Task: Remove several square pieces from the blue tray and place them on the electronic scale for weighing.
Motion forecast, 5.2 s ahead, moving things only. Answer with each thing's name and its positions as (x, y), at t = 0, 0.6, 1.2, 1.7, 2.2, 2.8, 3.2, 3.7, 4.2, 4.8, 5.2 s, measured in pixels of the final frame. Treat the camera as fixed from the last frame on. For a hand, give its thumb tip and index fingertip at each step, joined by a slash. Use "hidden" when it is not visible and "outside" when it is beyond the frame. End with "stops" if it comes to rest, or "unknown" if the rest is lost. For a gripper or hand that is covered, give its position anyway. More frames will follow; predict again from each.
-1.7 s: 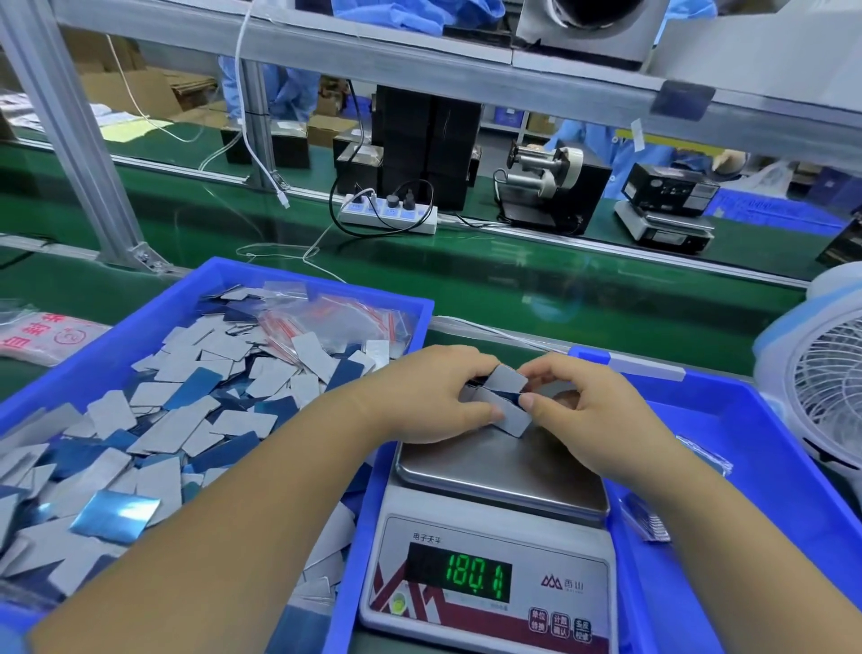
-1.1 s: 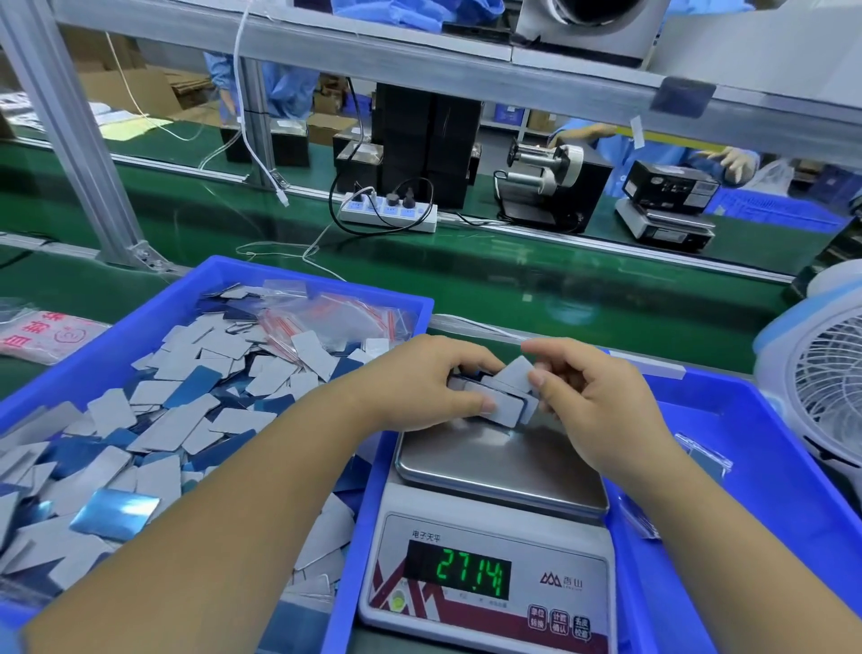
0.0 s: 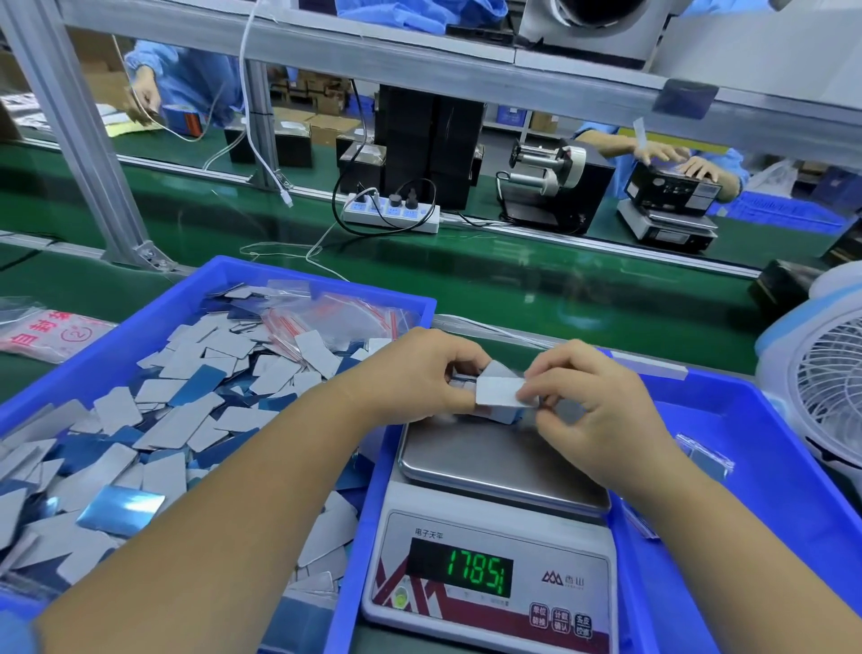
stack of blue and white square pieces: (500, 394) (496, 395) (504, 396) (490, 391) (507, 391) (522, 395) (514, 390) (511, 404) (509, 402) (510, 398) (506, 394)
left hand: (490, 400)/(502, 384) (479, 418)/(501, 387) (484, 403)/(507, 387) (475, 408)/(495, 384) (490, 402)/(513, 349) (500, 440)/(521, 341) (472, 375)/(510, 316) (509, 389)/(494, 401) (490, 378)/(496, 388) (485, 377)/(505, 369) (474, 350)/(492, 357)
right hand: (544, 404)/(519, 397) (502, 413)/(510, 387) (522, 401)/(511, 388) (493, 432)/(485, 395) (510, 408)/(508, 379) (509, 407)/(507, 379) (528, 399)/(511, 376) (513, 422)/(498, 384) (499, 418)/(493, 371) (501, 416)/(498, 367) (499, 412)/(498, 350)

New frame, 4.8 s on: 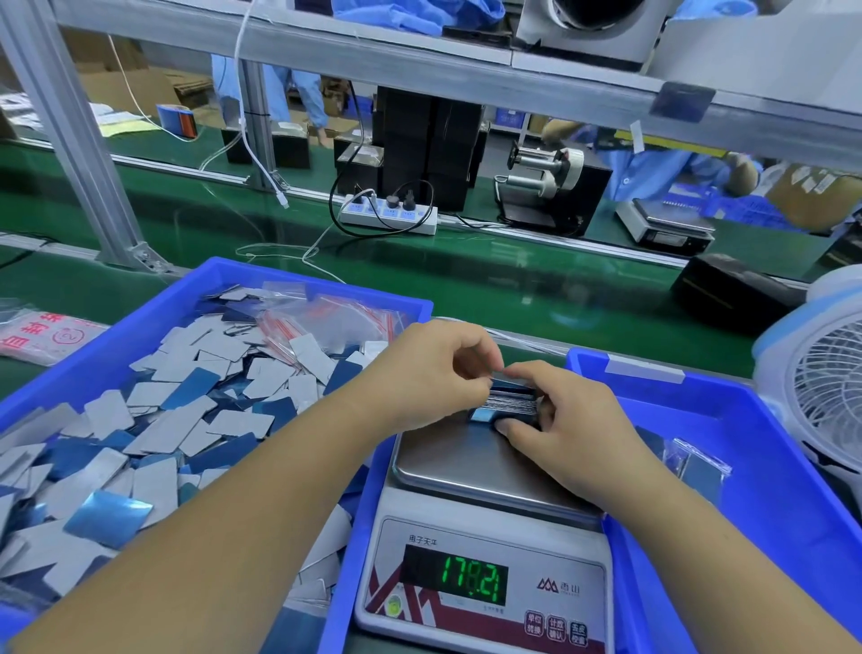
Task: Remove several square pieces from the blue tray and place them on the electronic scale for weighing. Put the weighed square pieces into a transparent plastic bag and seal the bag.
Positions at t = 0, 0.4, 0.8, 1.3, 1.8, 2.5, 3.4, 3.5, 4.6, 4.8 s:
stack of blue and white square pieces: (506, 402) (503, 398) (518, 393) (530, 399) (502, 404) (488, 412) (531, 360) (537, 357) (520, 404) (520, 383)
small transparent plastic bag: hidden hidden hidden hidden hidden hidden (484, 320) (489, 317) (457, 324) (449, 317)
left hand: (480, 381)/(501, 373) (470, 353)/(488, 361) (476, 366)/(522, 336) (511, 414)/(549, 340) (455, 345)/(489, 316) (333, 331)/(345, 342) (492, 330)/(503, 348) (509, 380)/(504, 376) (486, 337)/(443, 367) (484, 323)/(450, 362)
right hand: (497, 420)/(494, 371) (495, 417)/(494, 354) (507, 406)/(509, 398) (521, 416)/(504, 399) (497, 413)/(487, 395) (482, 421)/(469, 401) (532, 373)/(515, 346) (534, 369)/(520, 344) (512, 411)/(507, 395) (517, 388)/(512, 376)

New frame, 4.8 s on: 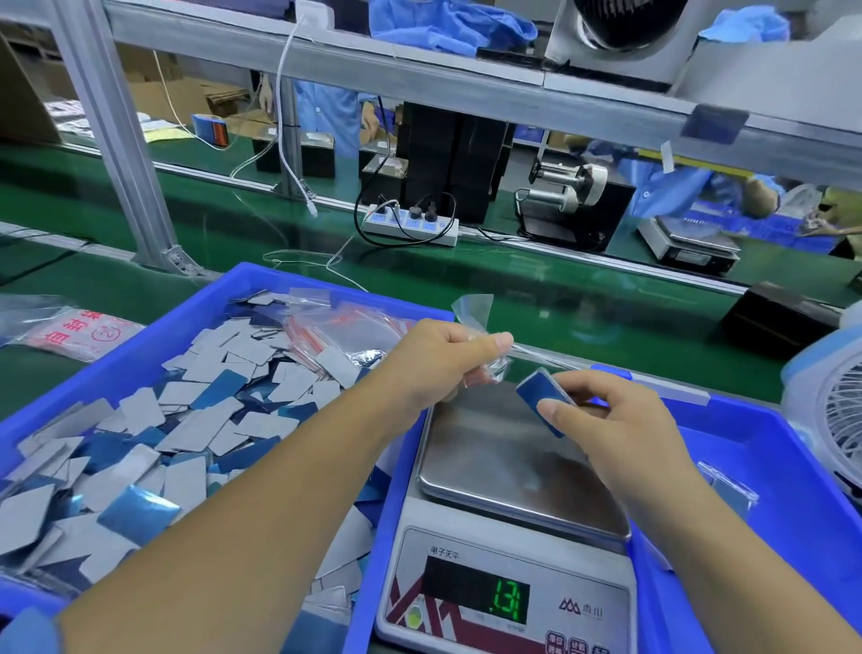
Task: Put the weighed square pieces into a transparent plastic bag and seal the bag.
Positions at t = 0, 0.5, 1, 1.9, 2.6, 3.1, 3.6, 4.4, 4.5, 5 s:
stack of blue and white square pieces: (545, 399) (544, 384) (548, 383) (541, 381) (511, 336) (534, 419) (530, 415) (536, 423) (536, 424) (533, 431)
small transparent plastic bag: (477, 330) (479, 326) (490, 329) (508, 317) (511, 325) (532, 405) (533, 402) (539, 409) (539, 411) (535, 420)
left hand: (510, 337)/(477, 375) (524, 330)/(511, 378) (535, 373)/(544, 369) (546, 368)/(547, 374) (567, 374)/(560, 376) (534, 396)/(545, 368) (529, 378)/(534, 375) (540, 380)/(534, 382) (539, 385)/(534, 388) (541, 388)/(539, 393)
right hand: (542, 404)/(538, 391) (541, 398)/(537, 372) (537, 386)/(534, 372) (543, 393)/(557, 364) (558, 384)/(536, 370) (544, 388)/(561, 390) (556, 387)/(565, 371) (550, 388)/(572, 370) (554, 392)/(570, 370) (542, 394)/(572, 383)

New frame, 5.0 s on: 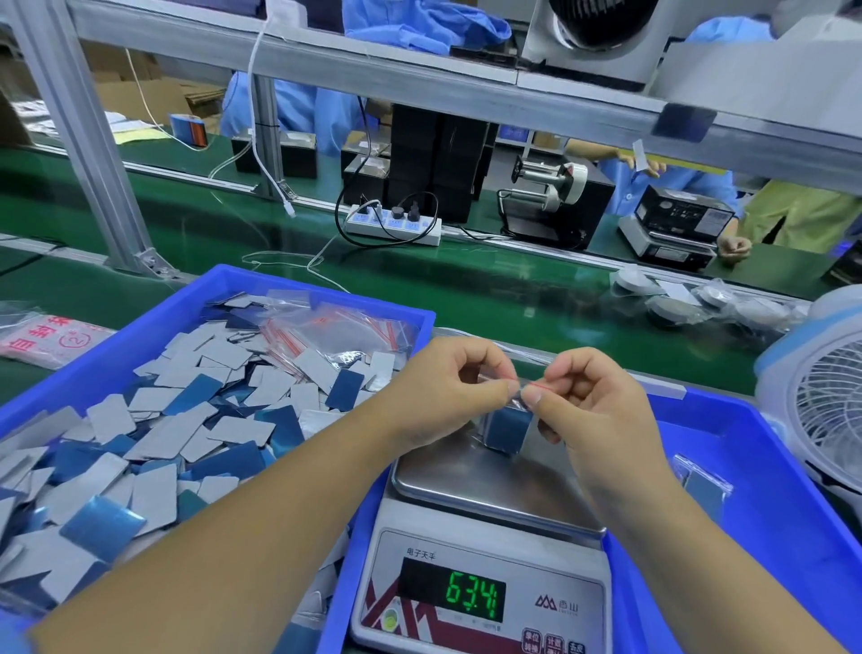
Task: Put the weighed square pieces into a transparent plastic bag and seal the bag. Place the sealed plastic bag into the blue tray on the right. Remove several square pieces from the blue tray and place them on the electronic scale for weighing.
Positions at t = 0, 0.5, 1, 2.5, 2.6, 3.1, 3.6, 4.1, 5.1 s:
stack of blue and white square pieces: (506, 429) (501, 427) (503, 425) hidden hidden (702, 498) stops
small transparent plastic bag: (508, 418) (502, 417) (505, 414) hidden hidden (700, 493) stops
left hand: (515, 386)/(514, 391) (491, 388)/(491, 388) (505, 383)/(502, 382) (599, 378)/(594, 419) (559, 368)/(556, 408) (337, 372)/(343, 361) (362, 483)/(378, 409) (355, 490)/(384, 424) (365, 359)/(368, 343)
right hand: (517, 391)/(544, 380) (515, 399)/(553, 388) (523, 395)/(565, 389) (578, 455)/(582, 473) (534, 447)/(537, 462) (449, 424)/(451, 437) (457, 423)/(454, 434) (454, 422)/(451, 435) (467, 407)/(464, 421)

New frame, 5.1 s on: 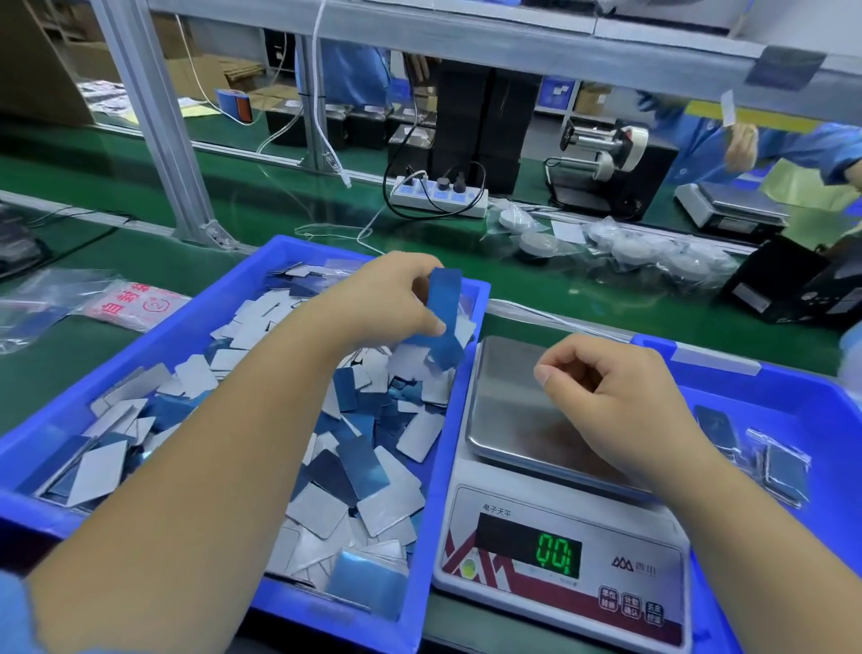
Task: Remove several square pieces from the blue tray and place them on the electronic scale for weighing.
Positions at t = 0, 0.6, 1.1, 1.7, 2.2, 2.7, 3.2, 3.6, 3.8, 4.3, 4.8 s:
handful of blue and white square pieces: (442, 328) (426, 350) (420, 293) (568, 381) (552, 387) (557, 403) stops
left hand: (433, 324)/(438, 308) (426, 366)/(428, 349) (423, 289)/(415, 246) (575, 361)/(577, 328) (557, 330)/(542, 337) (572, 381)/(567, 337) (519, 329)/(544, 327) (512, 334)/(538, 338) (506, 332)/(531, 336) (439, 423)/(436, 383) (417, 433)/(417, 408)
right hand: (542, 372)/(541, 385) (540, 374)/(539, 386) (543, 371)/(542, 383) (615, 336)/(613, 350) (555, 391)/(562, 384) (614, 375)/(599, 371) (601, 374)/(596, 374) (600, 377)/(592, 379) stops

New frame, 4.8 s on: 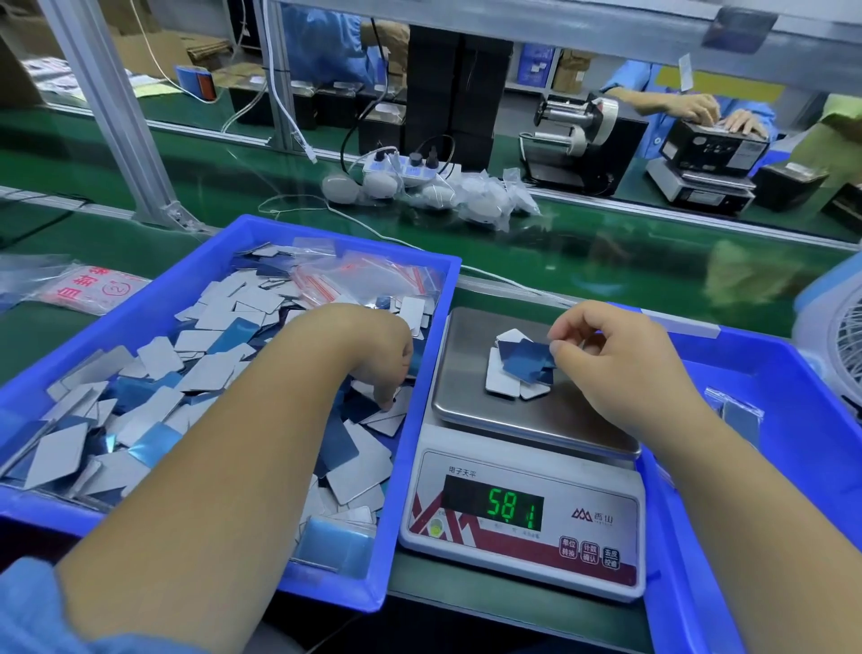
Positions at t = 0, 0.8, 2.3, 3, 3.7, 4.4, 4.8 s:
white square pieces: hidden (362, 402) (525, 348) stops
single blue square piece: hidden hidden hidden (413, 349) (534, 363) stops
left hand: (387, 405)/(387, 381) (376, 413)/(374, 400) (449, 301)/(464, 299) (405, 371)/(402, 326) (540, 382)/(546, 328) (525, 315)/(509, 290) (522, 365)/(498, 356)
right hand: (557, 342)/(551, 346) (559, 342)/(552, 347) (570, 340)/(562, 344) (566, 341)/(559, 345) (572, 338)/(567, 339) (558, 338)/(561, 337) (534, 350)/(545, 325)

